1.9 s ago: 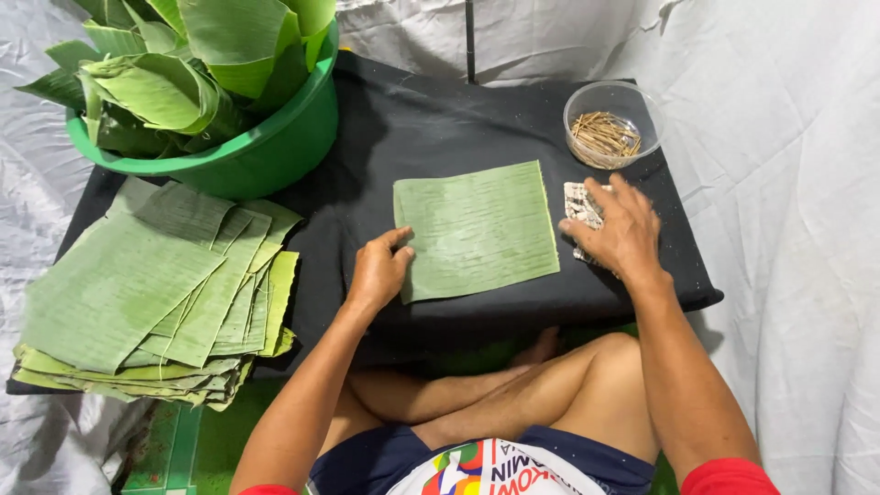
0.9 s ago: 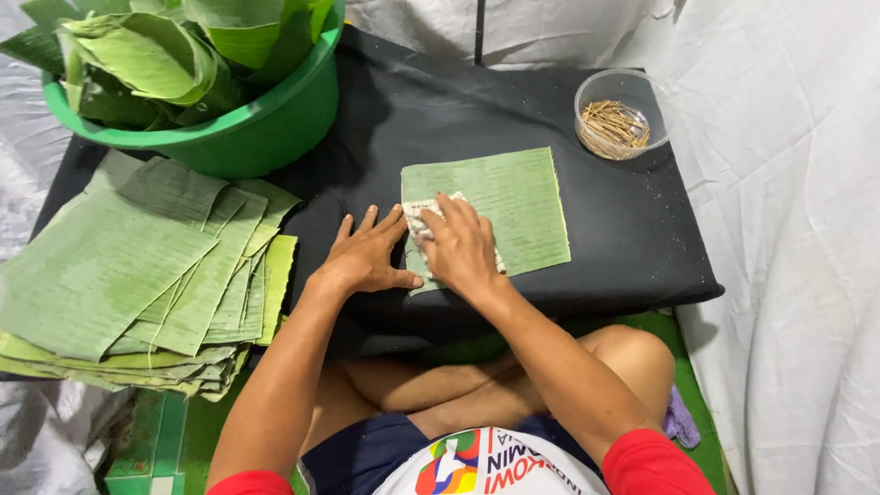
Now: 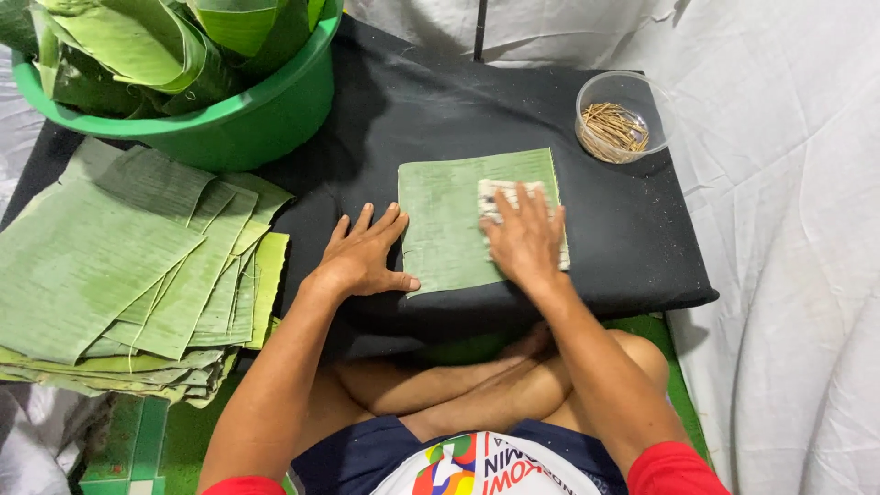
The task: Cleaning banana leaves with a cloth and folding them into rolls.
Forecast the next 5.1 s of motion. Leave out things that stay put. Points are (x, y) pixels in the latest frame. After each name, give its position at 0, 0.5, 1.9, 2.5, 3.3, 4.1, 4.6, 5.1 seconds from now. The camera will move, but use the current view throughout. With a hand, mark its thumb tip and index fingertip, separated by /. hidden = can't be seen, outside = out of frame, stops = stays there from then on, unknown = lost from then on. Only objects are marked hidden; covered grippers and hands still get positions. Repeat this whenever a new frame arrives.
white checked cloth: (521, 224) (499, 209) (530, 183) (463, 191) (445, 226) (450, 240) (499, 232) (444, 255)
right hand: (485, 225)/(498, 195) (468, 211)/(475, 180) (499, 171)/(511, 147) (434, 191)/(440, 162) (412, 226)/(419, 198) (419, 238)/(429, 208) (467, 233)/(479, 200) (404, 261)/(415, 227)

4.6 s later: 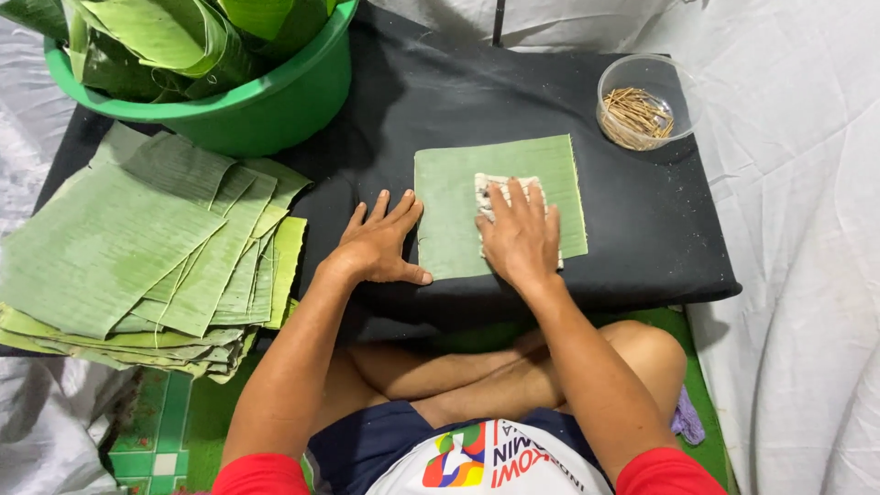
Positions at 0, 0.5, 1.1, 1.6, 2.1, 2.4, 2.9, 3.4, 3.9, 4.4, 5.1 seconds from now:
white checked cloth: (516, 220) (459, 242) (521, 237) (495, 240) (551, 231) (469, 234) (554, 206) (474, 222) (548, 200) (489, 192) (457, 192)
right hand: (483, 221)/(496, 188) (420, 248)/(431, 214) (483, 236)/(498, 206) (463, 247)/(472, 209) (515, 228)/(532, 199) (433, 240)/(444, 203) (521, 200)/(533, 172) (443, 224)/(450, 193) (516, 189)/(529, 163) (455, 193)/(463, 163) (426, 194)/(433, 163)

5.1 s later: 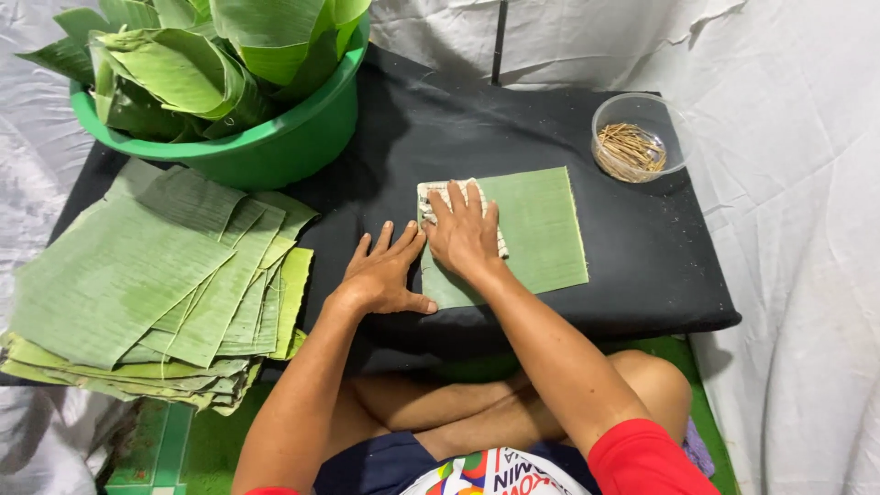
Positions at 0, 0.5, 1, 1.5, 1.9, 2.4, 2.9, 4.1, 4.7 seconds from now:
square banana leaf piece: (500, 238) (500, 238) (500, 238) (500, 238) (500, 238) (500, 238) (507, 239) (497, 156) (490, 208)
white checked cloth: (459, 221) (512, 189) (552, 206) (559, 255) (609, 261) (658, 263) (653, 254) stops
left hand: (436, 312)/(418, 236) (435, 312)/(418, 235) (436, 312)/(418, 235) (433, 311)/(420, 233) (435, 291)/(419, 237) (464, 233)/(451, 178) (446, 239)/(455, 178) (415, 114)/(427, 108) (430, 255)/(432, 264)
right hand: (428, 225)/(436, 195) (482, 186)/(492, 160) (519, 200)/(534, 174) (520, 253)/(528, 225) (587, 272)/(582, 242) (578, 228)/(592, 200) (548, 227)/(545, 171) (607, 113)/(591, 117) (576, 258)/(579, 232)

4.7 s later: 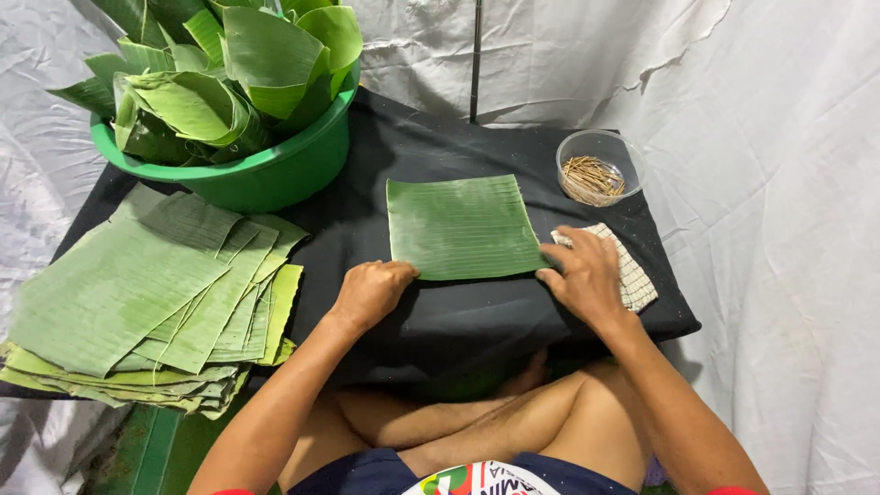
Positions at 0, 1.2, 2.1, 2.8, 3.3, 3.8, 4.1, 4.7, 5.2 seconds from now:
white checked cloth: (609, 267) (424, 256) (463, 254) (500, 243) (480, 225) (451, 232) (474, 208) (449, 225) (496, 204)
left hand: (407, 271)/(409, 279) (402, 283)/(395, 253) stops
right hand: (541, 274)/(542, 250) (428, 256)/(428, 244) (442, 262)/(447, 238) (477, 246)/(484, 226) (459, 230)/(461, 212) (430, 239)/(432, 217) (457, 211)/(458, 193) (429, 230)/(431, 209) (475, 205)/(481, 187)

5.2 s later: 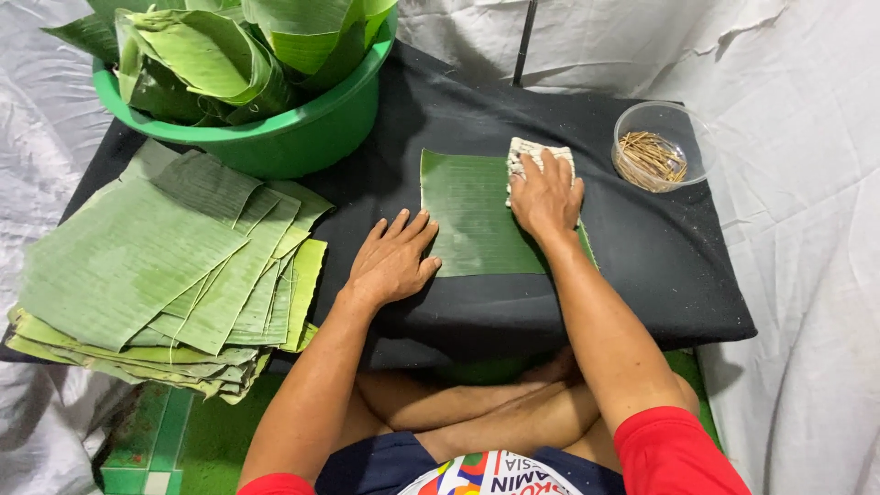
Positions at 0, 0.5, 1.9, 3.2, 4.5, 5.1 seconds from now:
white checked cloth: (542, 180) (489, 223) (554, 239) (494, 256) (509, 234) (548, 211)
right hand: (516, 179)/(524, 159) (461, 229)/(467, 202) (524, 240)/(532, 215) (464, 268)/(467, 239) (480, 241)/(484, 215) (519, 212)/(529, 189)

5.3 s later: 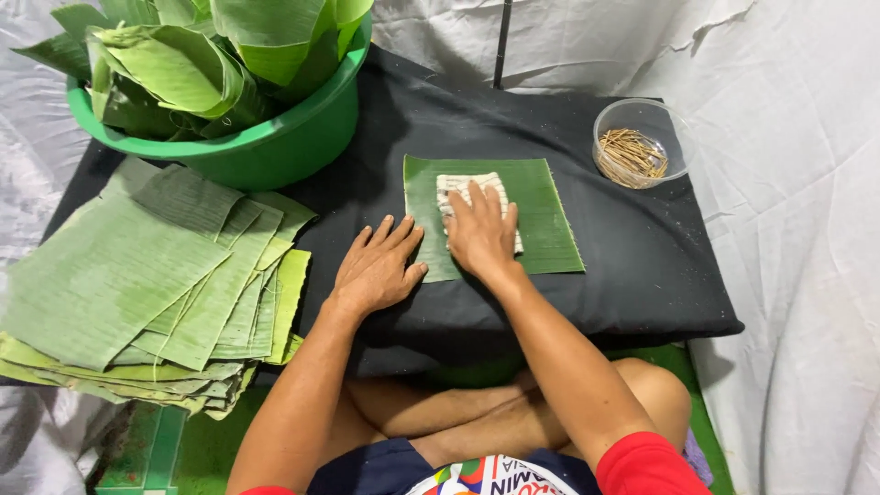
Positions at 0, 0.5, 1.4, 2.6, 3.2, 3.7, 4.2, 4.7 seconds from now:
square banana leaf piece: (488, 217) (488, 217) (488, 217) (485, 214) (477, 184) (484, 239) (493, 238) (475, 220)
white checked cloth: (476, 213) (528, 194) (555, 210) (635, 249) stops
left hand: (421, 267)/(418, 228) (421, 267)/(418, 228) (421, 265)/(416, 227) (414, 171)/(419, 159) (404, 210)/(391, 204) (407, 200)/(409, 203) (412, 251)/(391, 205) (419, 263)/(388, 226)
right hand: (452, 220)/(454, 195) (502, 196)/(509, 173) (533, 216)/(532, 193) (560, 237)/(568, 207) (536, 208)/(524, 212) (547, 249)/(535, 213) (556, 207)/(538, 181) (562, 195)/(570, 173)

